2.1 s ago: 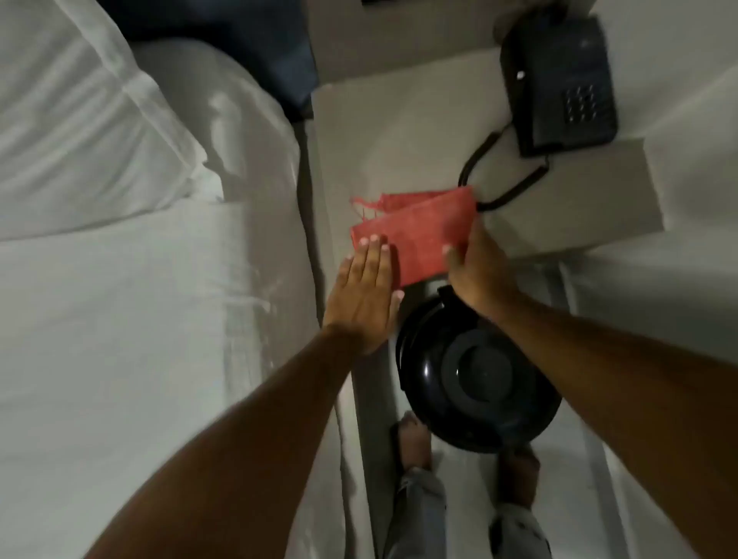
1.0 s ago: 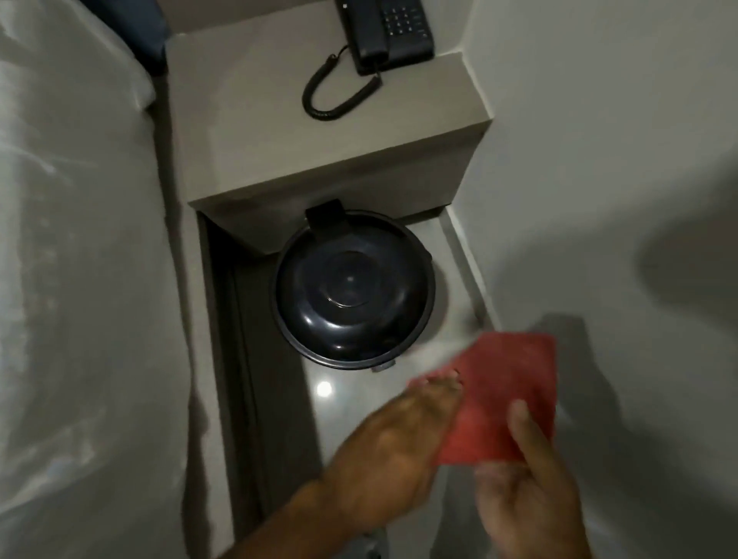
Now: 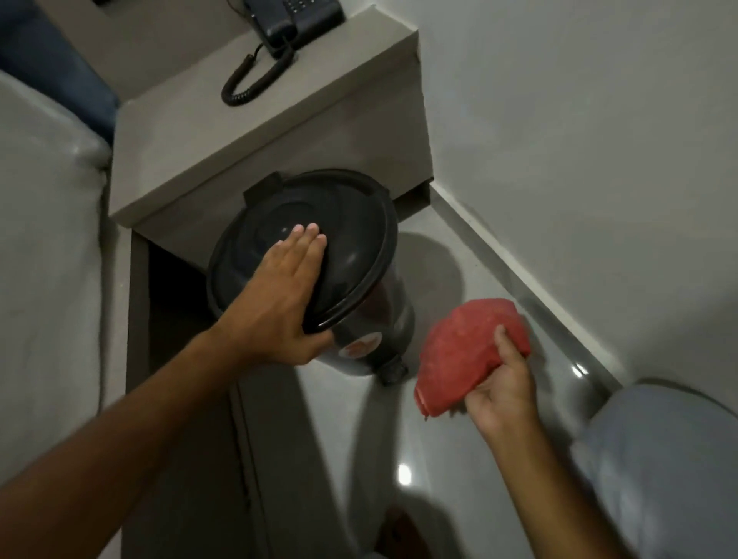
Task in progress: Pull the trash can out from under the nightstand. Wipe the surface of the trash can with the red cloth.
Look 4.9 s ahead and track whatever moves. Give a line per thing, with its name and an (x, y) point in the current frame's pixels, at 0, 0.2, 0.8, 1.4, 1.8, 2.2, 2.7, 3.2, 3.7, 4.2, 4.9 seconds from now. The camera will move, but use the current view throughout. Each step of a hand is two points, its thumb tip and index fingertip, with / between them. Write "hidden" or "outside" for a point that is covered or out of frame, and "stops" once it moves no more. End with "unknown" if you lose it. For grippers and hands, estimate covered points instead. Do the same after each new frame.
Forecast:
red cloth: (467, 352) (481, 343) (397, 242) (395, 249) (367, 189) (448, 361) (422, 277) (425, 227) (357, 187) (455, 278) (400, 257)
black pedal trash can: (329, 274) (343, 292) (335, 306) (324, 302) (344, 298) (347, 297) (337, 291) (366, 329) (354, 337) (365, 317) (341, 321)
left hand: (333, 334)/(320, 241) (310, 300)/(296, 206) (278, 316)/(259, 224) (287, 306)/(264, 224) (285, 317)/(265, 227) (299, 313)/(281, 221) (289, 289)/(271, 238) (359, 243)/(339, 213) (335, 233)/(337, 217) (361, 243)/(347, 180) (320, 210)/(316, 210)
right hand: (494, 324)/(488, 325) (503, 309)/(511, 303) (324, 214)/(325, 197) (325, 221)/(325, 181) (364, 185)/(358, 193) (452, 289)/(448, 296) (400, 285)/(414, 265) (421, 228)/(405, 242) (344, 189)/(335, 176) (436, 276)/(424, 286) (360, 257)/(344, 244)

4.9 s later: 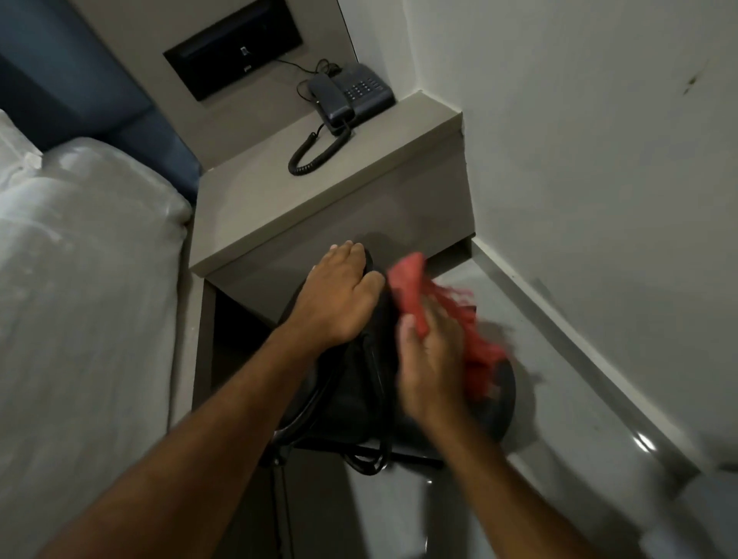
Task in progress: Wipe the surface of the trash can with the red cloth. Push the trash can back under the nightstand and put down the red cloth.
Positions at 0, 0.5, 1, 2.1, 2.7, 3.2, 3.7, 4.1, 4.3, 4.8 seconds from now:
red cloth: (447, 317) (452, 325) (448, 320) (472, 335) (460, 339) (472, 342) (496, 394) (525, 348) (504, 310) (236, 121)
black pedal trash can: (386, 375) (366, 384) (366, 368) (376, 362) (358, 362) (371, 340) (385, 350) (370, 329) (343, 312) outside
left hand: (374, 272)/(368, 270) (345, 368)/(345, 279) (339, 286)/(322, 271) (362, 284)/(340, 256) (315, 308)/(298, 284) (366, 352)/(364, 292) (341, 433)/(375, 385) (348, 434)/(384, 401) (335, 423)/(377, 391) (66, 109)/(244, 207)
right hand: (409, 316)/(393, 302) (402, 298)/(391, 319) (434, 333)/(425, 306) (461, 347)/(477, 324) (438, 354)/(454, 332) (463, 303)/(479, 294) (505, 364)/(512, 352) (576, 313)/(545, 308) (580, 243)/(528, 261) (333, 51)/(294, 70)

